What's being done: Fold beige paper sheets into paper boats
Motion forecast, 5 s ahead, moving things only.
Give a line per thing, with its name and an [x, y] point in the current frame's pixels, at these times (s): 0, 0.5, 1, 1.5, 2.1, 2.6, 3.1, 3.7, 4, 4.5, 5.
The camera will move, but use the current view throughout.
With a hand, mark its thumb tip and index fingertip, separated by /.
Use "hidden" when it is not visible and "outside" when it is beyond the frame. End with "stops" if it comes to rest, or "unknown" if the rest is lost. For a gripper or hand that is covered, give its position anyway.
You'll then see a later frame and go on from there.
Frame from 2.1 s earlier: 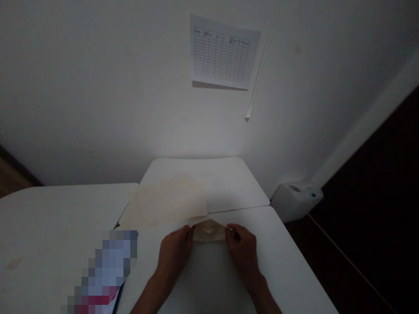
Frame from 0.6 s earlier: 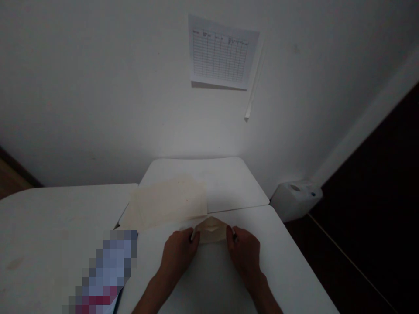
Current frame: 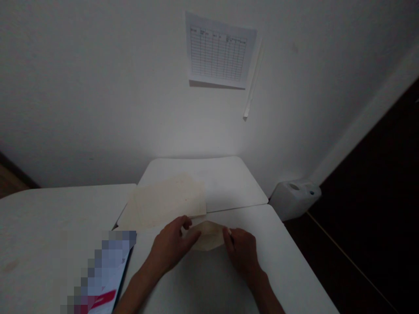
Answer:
beige paper boat: [209, 235] [206, 254] [210, 240] [209, 246] [210, 243] [208, 244] [208, 245] [208, 247] [208, 248] [207, 249] [209, 243]
left hand: [198, 230]/[192, 230] [207, 240]/[196, 255] [205, 231]/[205, 244] [210, 236]/[207, 247] [208, 235]/[208, 242] [208, 236]/[208, 243] [206, 236]/[207, 245] [207, 235]/[207, 245] [207, 236]/[207, 247] [206, 240]/[206, 249] unknown
right hand: [226, 229]/[228, 243] [222, 231]/[227, 245] [219, 231]/[218, 241] [217, 233]/[216, 241] [219, 232]/[217, 242] [218, 235]/[216, 242] [217, 236]/[215, 242] [217, 236]/[215, 243] [217, 236]/[215, 243] [215, 238]/[214, 246] [217, 236]/[218, 240]

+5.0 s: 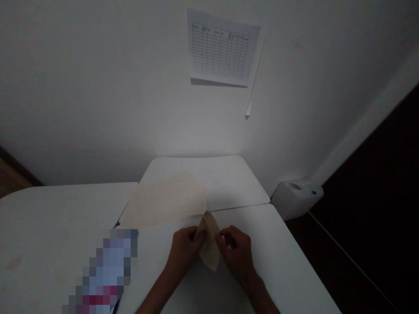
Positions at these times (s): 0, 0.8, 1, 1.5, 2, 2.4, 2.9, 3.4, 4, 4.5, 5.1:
beige paper boat: [209, 242] [209, 247] [209, 251] [228, 230] [241, 215] [242, 220] [232, 222] [211, 238] [239, 221] [247, 217] [243, 211]
right hand: [218, 235]/[219, 239] [214, 241]/[214, 248] [213, 243]/[214, 252] [235, 225]/[235, 230] [248, 218]/[250, 222] [251, 214]/[253, 211] [242, 223]/[240, 227] [218, 241]/[217, 247] [248, 224]/[247, 227] [256, 216]/[256, 213] [249, 218]/[246, 217]

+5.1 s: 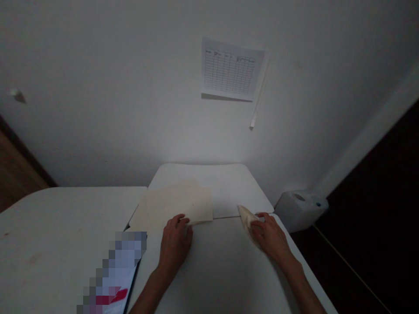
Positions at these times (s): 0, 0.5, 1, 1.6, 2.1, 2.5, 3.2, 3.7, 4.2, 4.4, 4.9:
beige paper boat: [248, 220] [250, 227] [255, 225] stops
beige paper sheet: [175, 205] [175, 205] [175, 205] [175, 205] [176, 205] [176, 204] [196, 261] [206, 261] [212, 246] [218, 286] [220, 276]
left hand: [188, 227]/[189, 221] [184, 225]/[181, 216] [180, 220]/[175, 215] [175, 218]/[172, 220] [167, 224]/[173, 222] [175, 216]/[177, 218] [212, 291]/[220, 288] [182, 245]/[184, 240] [174, 240]/[178, 237] [172, 236]/[180, 237] [190, 254]/[192, 251]
right hand: [255, 227]/[251, 225] [262, 225]/[258, 220] [268, 224]/[265, 222] [237, 247]/[234, 245] [233, 250]/[231, 250] [233, 249]/[231, 249] [230, 247]/[229, 244] [233, 247]/[231, 248] [248, 248]/[248, 244] [258, 260]/[260, 260] [260, 277]/[255, 283]

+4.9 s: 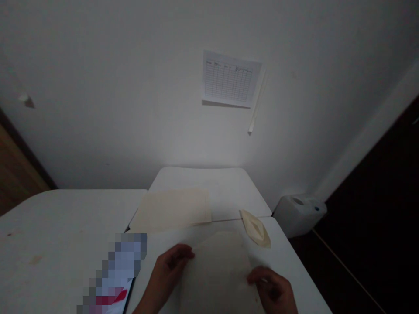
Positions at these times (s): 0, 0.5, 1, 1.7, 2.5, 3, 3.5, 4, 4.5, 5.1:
beige paper sheet: [218, 275] [213, 268] [214, 272] [211, 272] [224, 251] [219, 265] [203, 273] [201, 276] [199, 278] [204, 279]
left hand: [189, 256]/[191, 253] [190, 256]/[191, 255] [188, 262]/[191, 253] [189, 261]/[190, 244] [190, 253]/[186, 244] [187, 252]/[180, 267] [183, 247]/[183, 257] [184, 248]/[185, 258] [184, 248]/[185, 257] [189, 250]/[190, 256]
right hand: [257, 278]/[252, 284] [249, 277]/[251, 257] [247, 287]/[246, 254] [236, 259]/[237, 262] [252, 253]/[253, 263] [248, 256]/[249, 266] [233, 291]/[217, 273] [218, 302]/[208, 287] [213, 309]/[203, 298] [223, 271]/[229, 246]

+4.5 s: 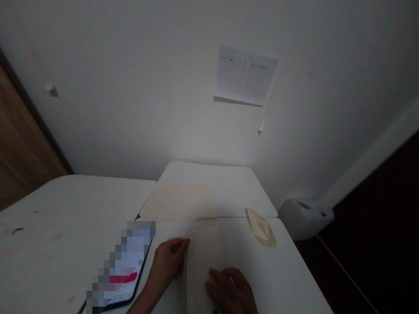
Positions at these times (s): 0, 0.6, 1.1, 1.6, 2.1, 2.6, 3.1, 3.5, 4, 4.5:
beige paper sheet: [205, 268] [211, 270] [213, 275] stops
left hand: [191, 239]/[191, 248] [196, 240]/[196, 247] [197, 241]/[196, 243] [200, 244]/[197, 244] [199, 246]/[199, 251] [198, 247]/[200, 250] [199, 247]/[200, 251] [199, 247]/[200, 251] [198, 247]/[200, 252] [196, 244]/[197, 247]
right hand: [217, 299]/[209, 287] [229, 264]/[235, 241] [215, 241]/[219, 229] [217, 248]/[221, 235] [219, 247]/[222, 236] [219, 248]/[223, 236] [219, 248]/[223, 236] [218, 248]/[222, 236] [219, 248]/[223, 236] [223, 242]/[224, 239]

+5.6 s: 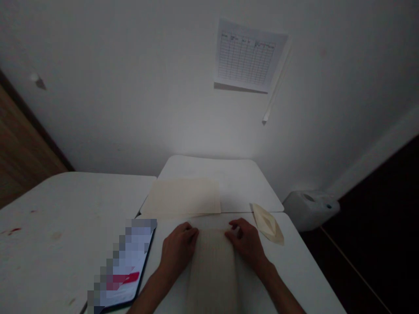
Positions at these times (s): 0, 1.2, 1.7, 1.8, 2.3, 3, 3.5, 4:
right hand: [229, 232]/[229, 226] [226, 231]/[227, 233] [231, 226]/[228, 234] [230, 228]/[228, 234] [231, 233]/[229, 234] [231, 235]/[224, 234] [232, 233]/[224, 230] [231, 235]/[226, 230]

